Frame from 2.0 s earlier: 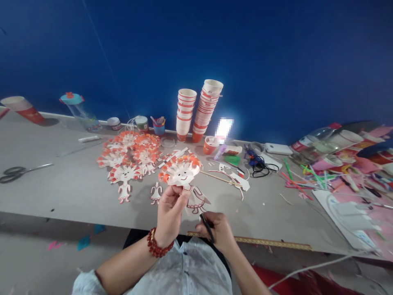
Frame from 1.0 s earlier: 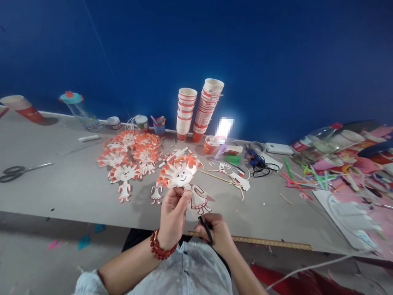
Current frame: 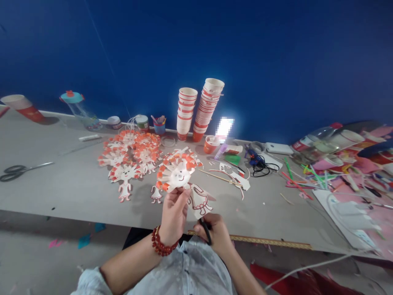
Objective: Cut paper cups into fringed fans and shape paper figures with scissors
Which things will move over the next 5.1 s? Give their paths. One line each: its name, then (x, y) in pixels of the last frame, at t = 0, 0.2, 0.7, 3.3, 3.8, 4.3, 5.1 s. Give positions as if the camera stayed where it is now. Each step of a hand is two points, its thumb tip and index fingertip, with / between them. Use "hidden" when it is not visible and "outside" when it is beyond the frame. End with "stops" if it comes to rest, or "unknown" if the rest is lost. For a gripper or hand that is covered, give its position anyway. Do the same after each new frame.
black-handled scissors: (205, 227) (207, 230) (209, 233) hidden (211, 228) (226, 223) (217, 224)
left hand: (190, 188)/(186, 188) (192, 190)/(190, 189) (196, 194)/(194, 192) (199, 193)/(198, 194) (190, 186)/(189, 184) (189, 188)/(189, 182) (193, 195)/(193, 195)

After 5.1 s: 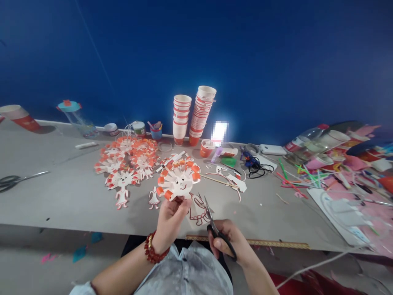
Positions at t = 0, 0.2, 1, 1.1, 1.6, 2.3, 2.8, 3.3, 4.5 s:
black-handled scissors: (213, 227) (213, 225) (211, 223) (211, 222) (211, 219) (210, 219) (210, 218) (213, 218) (219, 230)
left hand: (189, 198)/(189, 199) (192, 199)/(191, 204) (193, 195)/(191, 202) (193, 194)/(191, 202) (192, 192)/(191, 198) (192, 192)/(190, 194) (192, 192)/(191, 192) (188, 191)/(188, 189) (187, 191)/(187, 192)
right hand: (214, 241)/(213, 247) (212, 238)/(210, 244) (209, 230)/(213, 240) (209, 229)/(212, 239) (208, 226)/(211, 237) (207, 227)/(213, 237) (201, 226)/(212, 233) (212, 227)/(210, 233) (213, 246)/(231, 246)

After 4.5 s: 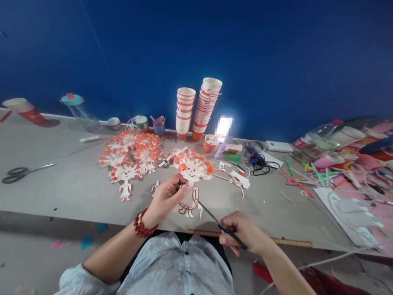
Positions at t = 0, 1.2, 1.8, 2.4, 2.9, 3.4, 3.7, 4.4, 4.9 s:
right hand: (215, 241)/(233, 241) (216, 242)/(236, 241) (216, 240)/(238, 242) (218, 240)/(239, 239) (218, 239)/(241, 239) (217, 237)/(237, 240) (216, 236)/(235, 240) (217, 241)/(227, 241) (215, 240)/(229, 241)

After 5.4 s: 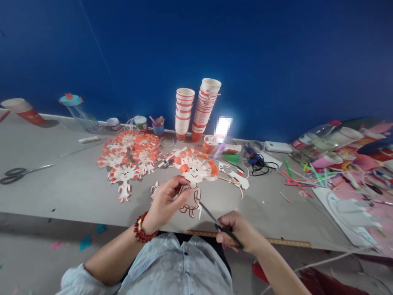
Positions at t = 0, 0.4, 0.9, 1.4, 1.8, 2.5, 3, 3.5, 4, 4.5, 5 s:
black-handled scissors: (220, 225) (220, 223) (219, 222) (211, 222) (209, 221) (208, 220) (208, 219) (208, 221) stops
right hand: (214, 239)/(230, 240) (214, 236)/(232, 237) (212, 239)/(232, 237) (206, 236)/(212, 238) (205, 233)/(208, 234) (206, 232)/(206, 234) (205, 231)/(206, 234) (204, 228)/(205, 231) (208, 229)/(206, 235) stops

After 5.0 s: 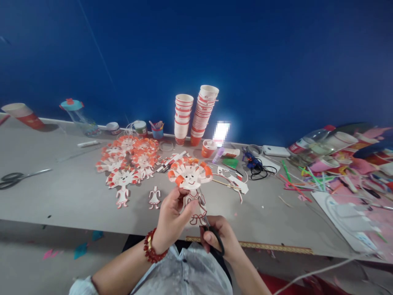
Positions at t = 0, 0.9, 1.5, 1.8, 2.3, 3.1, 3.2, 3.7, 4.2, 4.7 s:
left hand: (194, 199)/(192, 197) (194, 199)/(191, 196) (193, 198)/(191, 194) (192, 197)/(191, 194) (189, 193)/(187, 191) stops
right hand: (205, 235)/(204, 241) (203, 233)/(205, 240) (200, 232)/(206, 237) (199, 230)/(204, 235) (204, 241)/(206, 248) (201, 240)/(207, 249) (201, 239)/(207, 249) (199, 237)/(209, 245) stops

